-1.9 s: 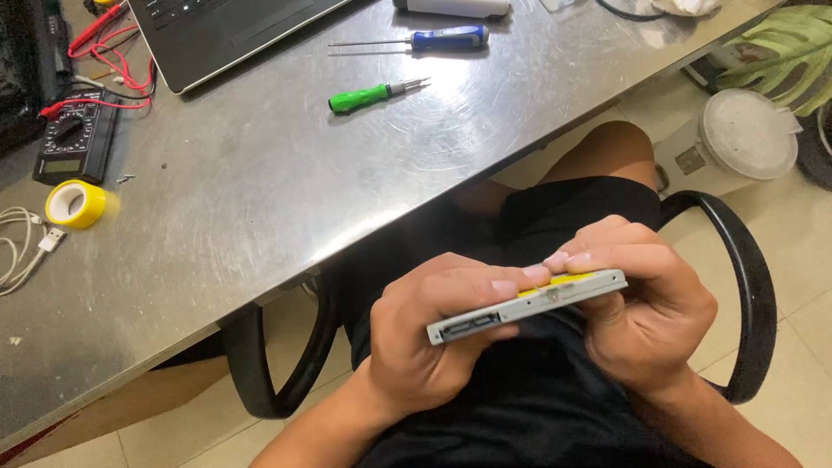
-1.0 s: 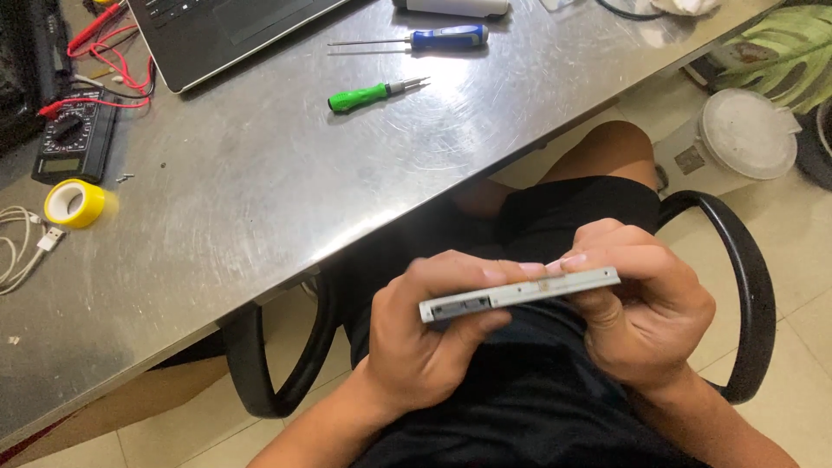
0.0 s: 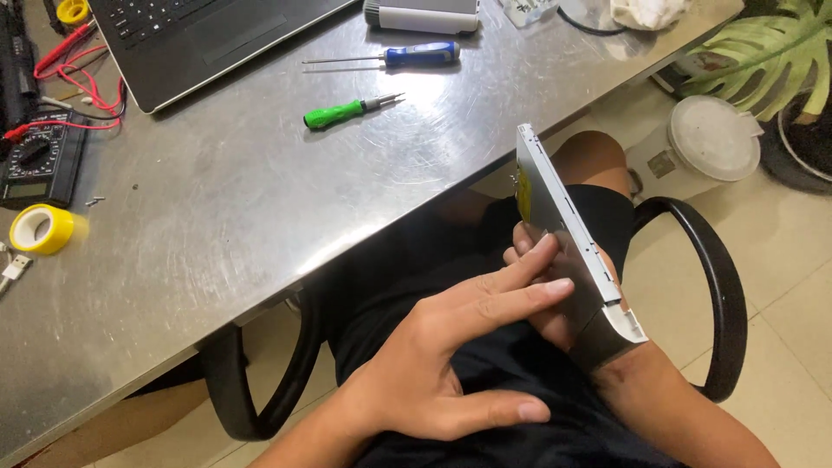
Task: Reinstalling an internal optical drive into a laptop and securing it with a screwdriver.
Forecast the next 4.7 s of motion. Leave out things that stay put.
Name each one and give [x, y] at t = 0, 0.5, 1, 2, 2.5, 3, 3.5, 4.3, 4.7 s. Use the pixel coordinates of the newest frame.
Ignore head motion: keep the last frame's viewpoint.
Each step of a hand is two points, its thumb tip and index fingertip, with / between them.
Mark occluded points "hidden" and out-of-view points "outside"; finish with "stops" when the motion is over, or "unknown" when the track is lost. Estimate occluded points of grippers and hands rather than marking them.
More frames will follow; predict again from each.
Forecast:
slim silver optical drive: [572, 247] [540, 255] [539, 308] [463, 294] [398, 288] [320, 299] [285, 292] [240, 327] [243, 325]
left hand: [544, 411]/[559, 282] [472, 278]/[477, 238] [455, 311]/[461, 288] [405, 290]/[409, 275] [332, 295]/[338, 273] [259, 296]/[285, 278] [226, 292]/[256, 274] [189, 319]/[221, 290] [185, 322]/[215, 291]
right hand: [537, 253]/[540, 255] [626, 236]/[655, 212] [623, 336]/[672, 325] [523, 264]/[514, 267] [440, 242]/[436, 251] [348, 242]/[349, 255] [311, 227]/[312, 244] [252, 226]/[292, 263] [255, 232]/[283, 266]

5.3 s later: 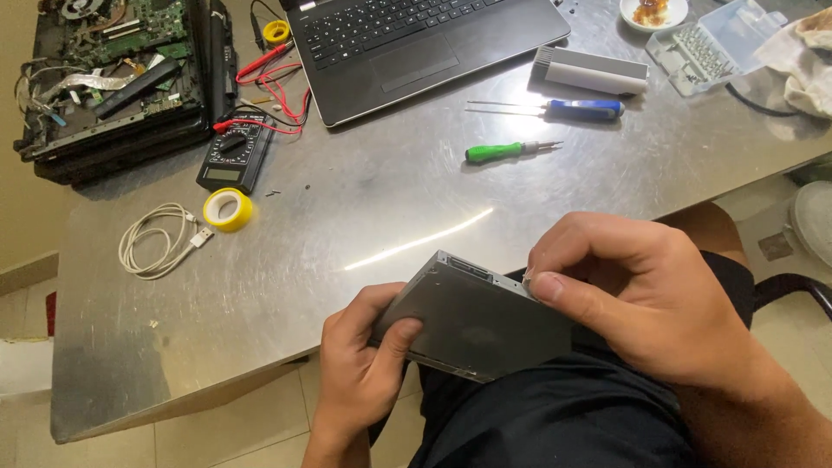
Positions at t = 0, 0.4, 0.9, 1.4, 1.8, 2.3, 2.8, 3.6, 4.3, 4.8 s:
slim silver optical drive: [476, 319] [477, 325] [498, 358] [482, 338] [480, 318] [458, 300] [393, 266] [355, 161] [287, 90] [307, 74]
left hand: [414, 318]/[415, 299] [413, 325]/[417, 303] [424, 331]/[436, 312] [419, 332]/[421, 310] [422, 322]/[423, 303] [410, 308]/[409, 288] [341, 269]/[348, 253] [284, 195]/[287, 176] [248, 93]/[264, 90] [269, 71]/[296, 74]
right hand: [533, 281]/[543, 297] [547, 285]/[543, 306] [550, 328]/[550, 332] [553, 337]/[543, 324] [539, 303]/[540, 304] [519, 262]/[512, 268] [426, 231]/[411, 207] [399, 108]/[387, 102] outside outside

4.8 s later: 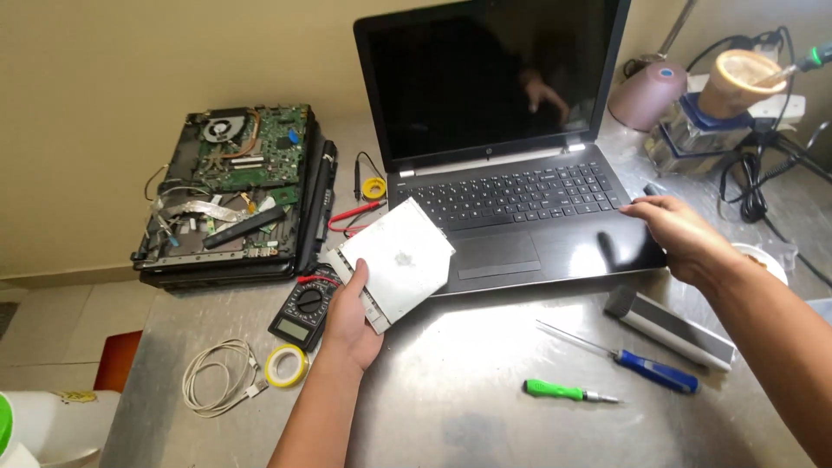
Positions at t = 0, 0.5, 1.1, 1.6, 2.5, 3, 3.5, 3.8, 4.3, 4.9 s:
slim silver optical drive: [394, 263] [383, 269] [564, 443] outside [385, 310] [382, 350] outside outside outside outside
black and silver HP laptop: [504, 192] [502, 190] [485, 201] [416, 258] outside outside outside outside outside outside
left hand: [363, 262]/[384, 254] [353, 274]/[376, 259] outside/[470, 456] outside [359, 325]/[381, 307] [350, 378]/[370, 340] outside outside outside outside
right hand: [620, 210]/[623, 206] [621, 192]/[624, 214] [564, 181]/[555, 196] [574, 272]/[565, 283] outside outside outside outside outside outside

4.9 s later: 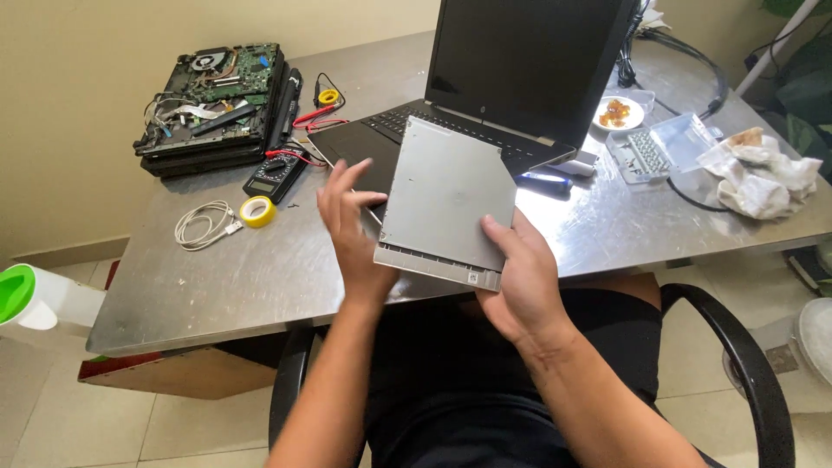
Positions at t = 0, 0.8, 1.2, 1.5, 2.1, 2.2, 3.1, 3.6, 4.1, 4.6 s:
slim silver optical drive: [446, 204] [550, 250] [534, 204] [528, 198] [526, 175] [527, 174] [516, 138] [471, 96] outside outside
black and silver HP laptop: [474, 125] [443, 119] [447, 111] [445, 113] [435, 117] [436, 116] [435, 114] [422, 95] [377, 66] outside
left hand: [406, 205]/[382, 205] [408, 176]/[383, 170] [398, 174]/[371, 167] [398, 177]/[372, 167] [396, 177]/[372, 170] [395, 177]/[372, 170] [399, 178]/[372, 167] [379, 147]/[347, 131] [336, 77]/[306, 75] outside
right hand: [492, 215]/[484, 189] [606, 250]/[596, 191] [593, 196]/[571, 155] [585, 179]/[559, 136] [599, 169]/[547, 118] [584, 173]/[550, 128] [601, 79]/[602, 89] [480, 91]/[531, 65] outside outside

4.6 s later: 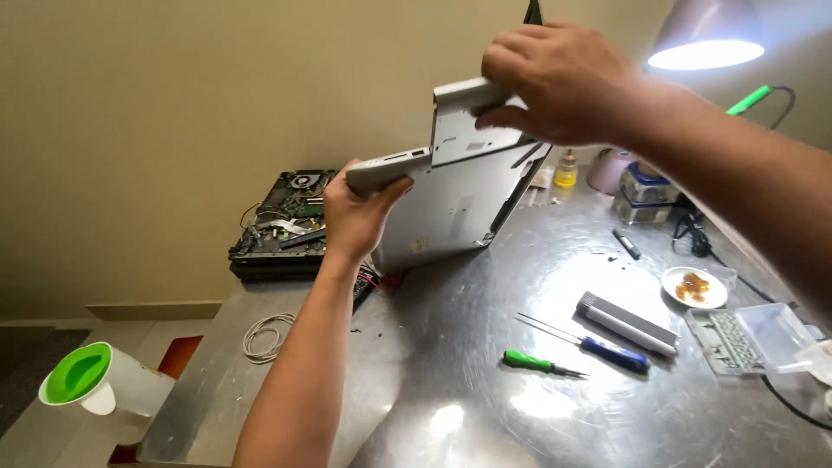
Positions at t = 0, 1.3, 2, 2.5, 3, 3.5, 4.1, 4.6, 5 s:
slim silver optical drive: [478, 120] [455, 76] [459, 72] [462, 72] [470, 92] [496, 157] [622, 378] [644, 455] [648, 454]
black and silver HP laptop: [449, 202] [445, 157] [450, 161] [452, 164] [459, 166] [471, 181] [518, 280] [524, 317] [525, 315]
left hand: [408, 182]/[388, 179] [428, 119]/[399, 121] [433, 130]/[398, 123] [432, 150]/[400, 122] [440, 143]/[404, 136] [393, 201]/[337, 185] [449, 360]/[477, 320] [496, 426]/[507, 399] [498, 434]/[504, 407]
right hand: [479, 119]/[498, 83] [454, 77]/[470, 42] [465, 69]/[481, 35] [472, 70]/[484, 38] [482, 107]/[485, 64] [513, 150]/[545, 130] [640, 393]/[697, 342] [655, 446]/[650, 423] [659, 448]/[647, 429]

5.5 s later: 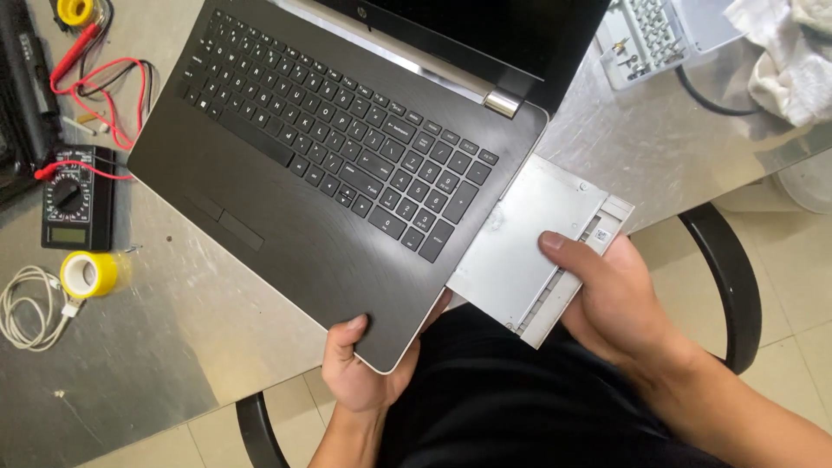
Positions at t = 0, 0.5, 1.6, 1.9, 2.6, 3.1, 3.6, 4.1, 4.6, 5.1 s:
slim silver optical drive: [539, 250] [501, 254] [325, 111] [529, 320] [627, 284] [623, 293] [815, 315] hidden hidden hidden
black and silver HP laptop: [338, 137] [321, 139] [216, 108] [324, 194] [413, 195] [407, 199] [443, 210] outside outside [317, 188]
left hand: [364, 317]/[371, 269] [234, 329]/[272, 261] [33, 320]/[113, 255] [294, 319]/[335, 304] [234, 347]/[260, 270] [269, 13]/[232, 18] outside/[301, 31] [152, 17]/[261, 82] [164, 113]/[264, 153] [250, 136]/[331, 179]
right hand: [549, 243]/[540, 207] [591, 272]/[596, 89] [429, 130]/[431, 90] [659, 331]/[515, 241] [643, 292]/[623, 233] [640, 299]/[623, 246] outside unknown

